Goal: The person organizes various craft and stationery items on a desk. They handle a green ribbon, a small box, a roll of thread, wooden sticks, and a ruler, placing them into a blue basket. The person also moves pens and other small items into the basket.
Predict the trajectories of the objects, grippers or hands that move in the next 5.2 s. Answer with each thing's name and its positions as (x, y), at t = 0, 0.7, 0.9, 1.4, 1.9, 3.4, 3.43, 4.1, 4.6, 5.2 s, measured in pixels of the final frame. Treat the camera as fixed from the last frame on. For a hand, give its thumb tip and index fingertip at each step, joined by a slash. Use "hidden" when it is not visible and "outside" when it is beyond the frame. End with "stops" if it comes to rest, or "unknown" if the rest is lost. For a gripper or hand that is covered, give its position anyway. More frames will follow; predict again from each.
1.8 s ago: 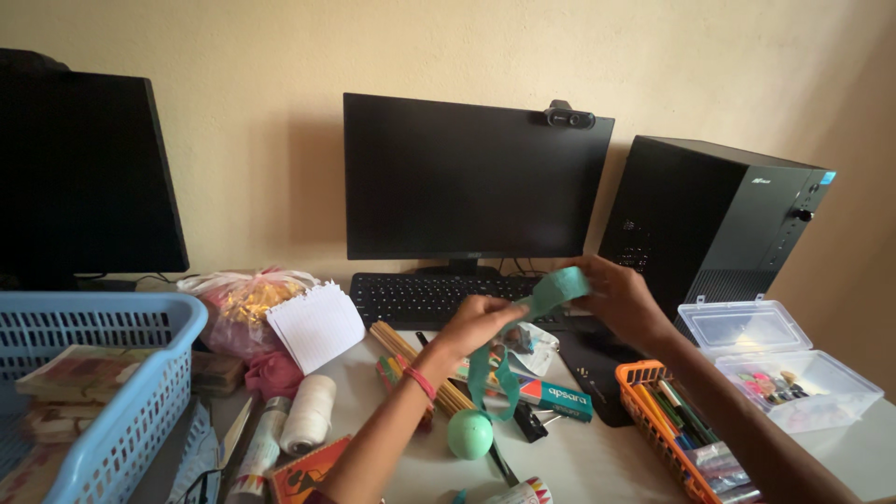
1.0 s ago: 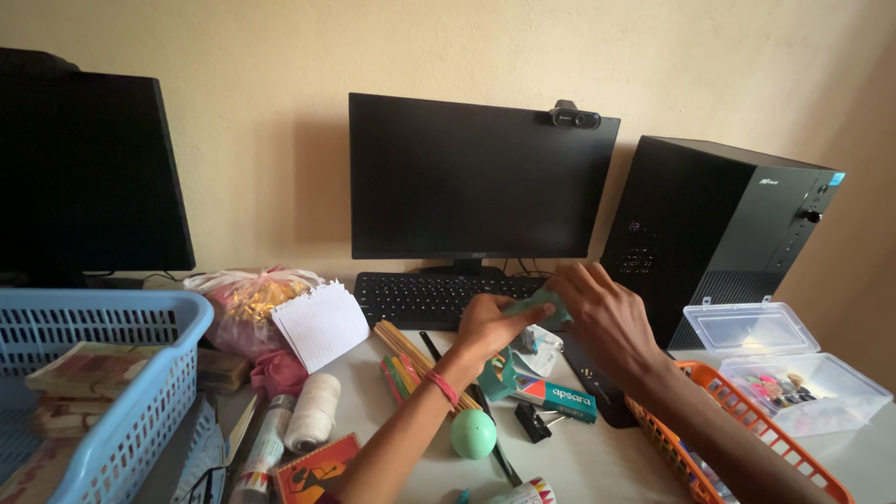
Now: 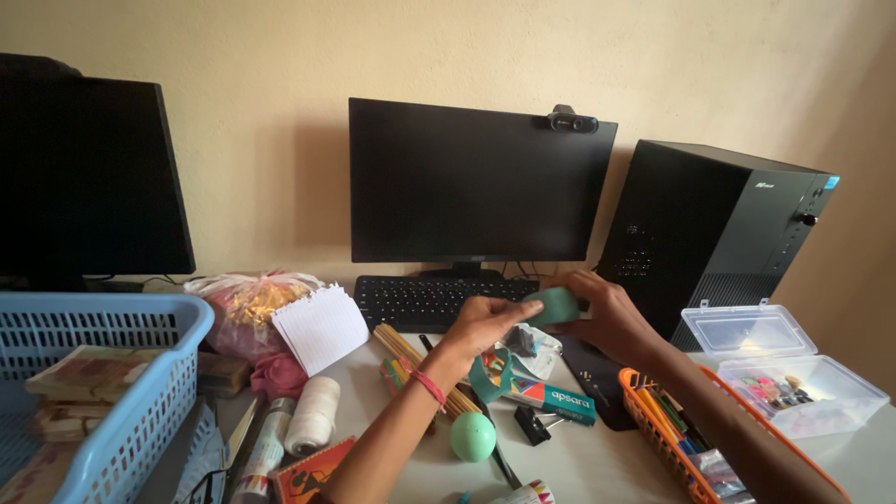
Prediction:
green ribbon roll: (553, 305) (558, 303) (550, 309) (543, 309) (557, 300) (548, 321) (546, 320) (543, 322) (563, 295) (535, 310)
left hand: (539, 309)/(529, 329) (511, 314)/(507, 319) (525, 316)/(516, 321) (545, 318)/(532, 329) (537, 313)/(534, 335) (546, 318)/(532, 338) (544, 317)/(531, 338) (542, 318)/(529, 336) (528, 313)/(518, 332) (554, 323)/(528, 335)
right hand: (553, 333)/(548, 289) (568, 320)/(559, 282) (571, 319)/(554, 287) (555, 325)/(547, 279) (556, 324)/(554, 279) (536, 344)/(533, 302) (537, 349)/(532, 298) (537, 347)/(531, 297) (564, 318)/(557, 277) (553, 323)/(548, 299)

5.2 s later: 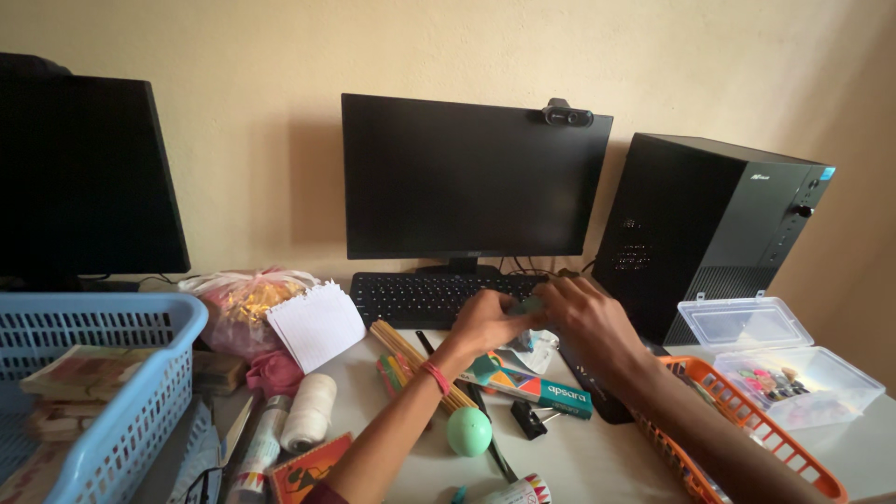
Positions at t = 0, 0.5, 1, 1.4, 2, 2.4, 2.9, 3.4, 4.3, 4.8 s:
green ribbon roll: (529, 305) (546, 300) (540, 310) (532, 310) (545, 308) (543, 313) (527, 316) (538, 309) (530, 308) (536, 283)
left hand: (548, 319)/(522, 330) (533, 311)/(527, 320) (534, 320)/(521, 328) (537, 314)/(523, 325) (527, 310)/(518, 334) (524, 316)/(513, 329) (547, 327)/(523, 336) (527, 315)/(517, 326) (548, 326)/(518, 326) (530, 307)/(525, 302)
right hand: (547, 318)/(542, 294) (543, 319)/(534, 278) (556, 322)/(540, 288) (548, 317)/(536, 282) (541, 331)/(536, 293) (546, 327)/(542, 295) (548, 321)/(542, 298) (532, 325)/(528, 284) (549, 320)/(543, 288) (545, 302)/(554, 252)

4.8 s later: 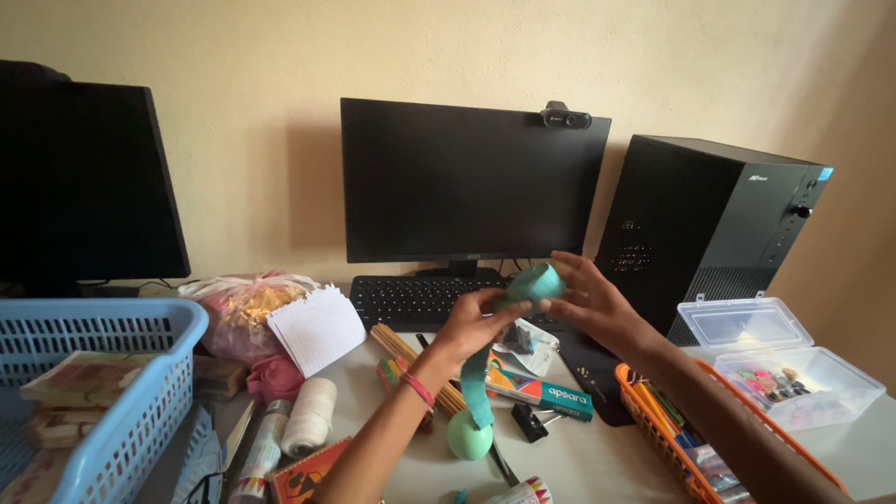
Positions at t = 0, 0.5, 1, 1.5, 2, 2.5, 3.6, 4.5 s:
green ribbon roll: (535, 286) (555, 279) (550, 283) (541, 275) (538, 283) (532, 291) (521, 295) (530, 290)
left hand: (529, 309)/(524, 304) (533, 315)/(538, 303) (540, 290)/(549, 305) (527, 298)/(533, 283) (528, 286)/(531, 268) (525, 299)/(509, 261) (538, 318)/(500, 241) (529, 317)/(513, 269)

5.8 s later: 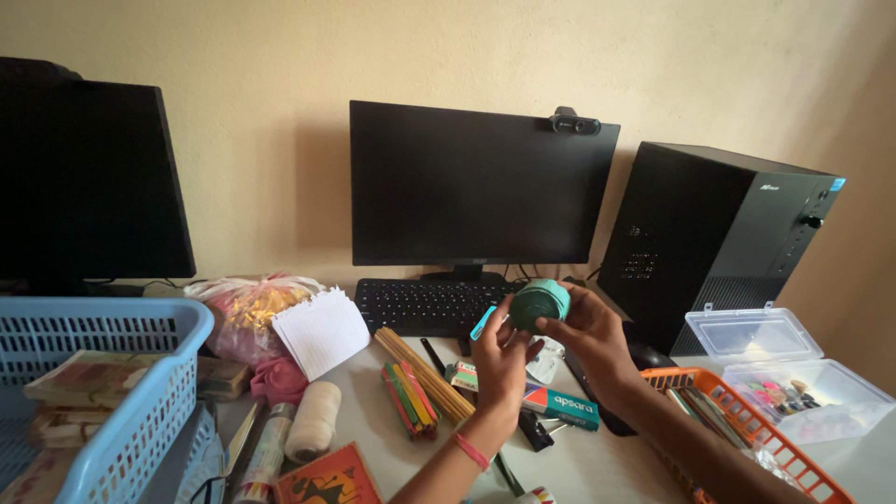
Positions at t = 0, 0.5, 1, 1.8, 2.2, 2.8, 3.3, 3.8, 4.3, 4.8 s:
green ribbon roll: (539, 305) (540, 305) (530, 315) (534, 325) (534, 331) (537, 340) (526, 364) (576, 446) (563, 453) (568, 440)
left hand: (525, 330)/(518, 297) (527, 335)/(523, 305) (551, 326)/(531, 314) (536, 331)/(526, 308) (534, 344)/(500, 310) (538, 367)/(524, 338) (526, 384)/(515, 357) (543, 444)/(548, 430) (547, 451)/(541, 442) (516, 401)/(511, 389)
right hand: (543, 321)/(551, 288) (542, 316)/(556, 286) (524, 341)/(552, 304) (523, 372)/(525, 286) (536, 360)/(523, 311) (537, 366)/(530, 324) (525, 389)/(519, 350) (604, 478)/(550, 427) (587, 482)/(544, 439) (529, 427)/(515, 374)

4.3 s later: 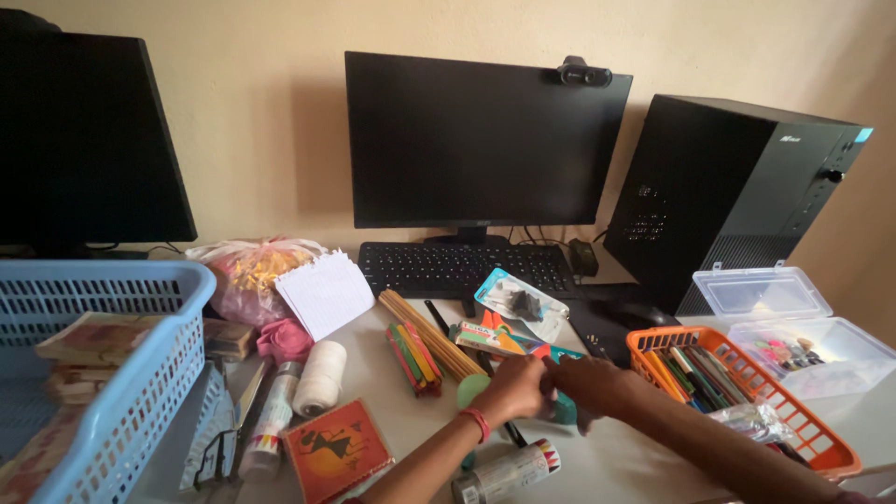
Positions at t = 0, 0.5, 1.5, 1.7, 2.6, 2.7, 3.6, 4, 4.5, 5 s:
small orange box with dancer picture: (339, 448) (339, 448) (339, 448) (339, 448) (339, 448) (339, 448) (339, 448) (339, 448) (347, 464) (358, 455)
large blue plastic basket: (70, 378) (70, 378) (70, 378) (70, 378) outside outside outside stops
left hand: (549, 403)/(544, 395) (519, 356)/(514, 344) (268, 346)/(243, 327) (200, 361)/(206, 305) (173, 374)/(185, 337) (184, 373)/(199, 328) (275, 373)/(282, 331) (323, 447)/(317, 425) outside/(322, 470) (325, 503)/(335, 449)
right hand: (589, 432)/(547, 392) (531, 379)/(518, 329) (296, 372)/(270, 302) (240, 377)/(211, 305) (192, 375)/(130, 325) (200, 379)/(144, 326) (293, 392)/(267, 320) (339, 442)/(330, 382) outside/(328, 408) (348, 503)/(336, 392)

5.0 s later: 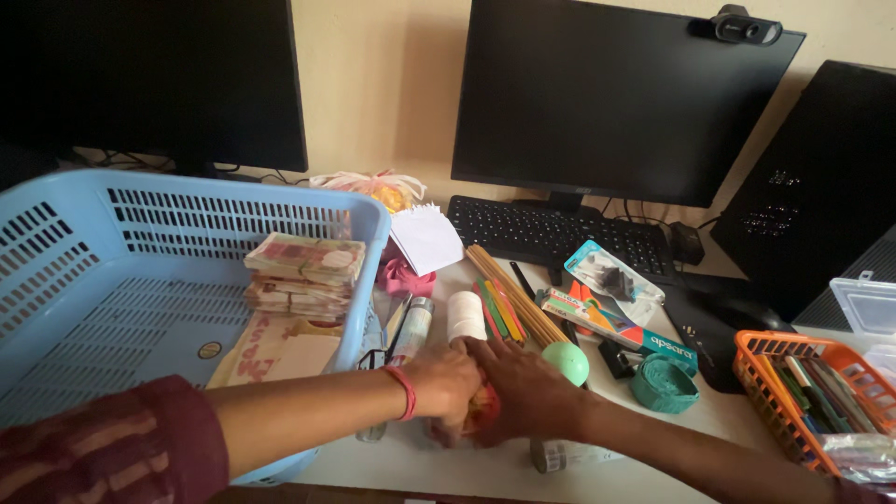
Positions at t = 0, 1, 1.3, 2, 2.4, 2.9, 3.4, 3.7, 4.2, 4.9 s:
small orange box with dancer picture: (479, 403) (343, 237) (258, 247) (237, 315) (248, 327) (260, 323) (206, 337) (191, 314) (202, 285) (206, 279)
left hand: (439, 441)/(445, 393) (350, 304)/(352, 230) (269, 310)/(297, 229) (240, 379)/(278, 310) (268, 381)/(290, 320) (261, 341)/(278, 320) (211, 336)/(210, 341) (189, 310)/(190, 293) (208, 319)/(225, 286) (228, 318)/(225, 264)
right hand: (476, 446)/(464, 339) (396, 299)/(386, 169) (316, 311)/(321, 232) (269, 384)/(286, 332) (284, 396)/(315, 340) (310, 386)/(318, 353) (257, 389)/(247, 365) (218, 356)/(229, 350) (229, 342)/(216, 328) (237, 361)/(244, 358)

